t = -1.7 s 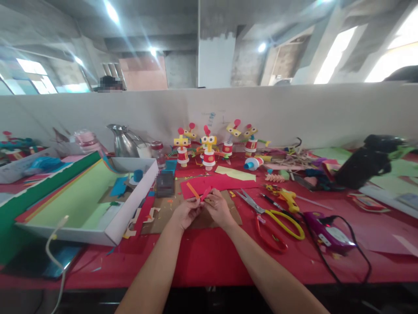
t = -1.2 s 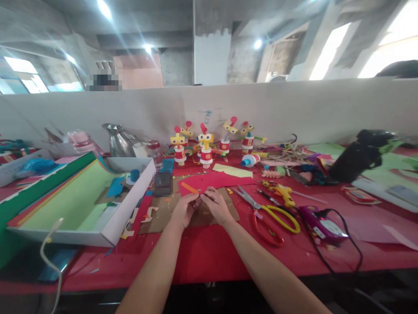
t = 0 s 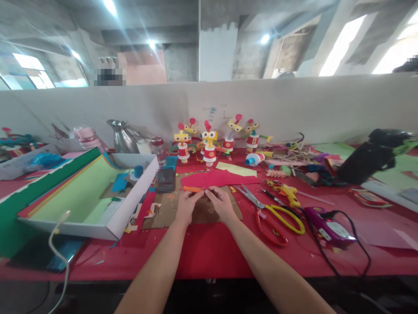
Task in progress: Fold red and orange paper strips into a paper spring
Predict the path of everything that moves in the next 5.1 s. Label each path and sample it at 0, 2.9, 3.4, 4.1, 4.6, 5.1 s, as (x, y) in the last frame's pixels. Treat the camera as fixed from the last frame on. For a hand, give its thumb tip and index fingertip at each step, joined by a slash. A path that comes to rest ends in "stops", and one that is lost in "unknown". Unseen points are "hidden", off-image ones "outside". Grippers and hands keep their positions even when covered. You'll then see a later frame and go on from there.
red and orange paper strips: (199, 190) (208, 185) (209, 184) (203, 187) stops
left hand: (204, 192)/(205, 191) (128, 165)/(121, 157) (212, 186)/(213, 187) (204, 189)/(203, 193) (205, 189)/(205, 192) (203, 188)/(202, 190)
right hand: (206, 191)/(205, 193) (211, 185)/(212, 186) (212, 185)/(212, 185) (209, 187)/(207, 190) stops

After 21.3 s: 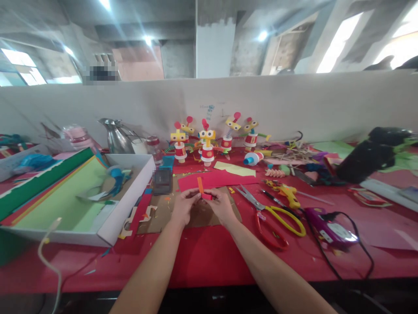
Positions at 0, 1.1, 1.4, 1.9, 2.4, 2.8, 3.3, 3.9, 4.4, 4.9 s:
right hand: (202, 198)/(200, 192) (203, 194)/(204, 196) (204, 193)/(205, 197) (208, 188)/(206, 196) (203, 195)/(202, 192) (203, 194)/(201, 189) (203, 194)/(201, 190) (204, 191)/(203, 192) stops

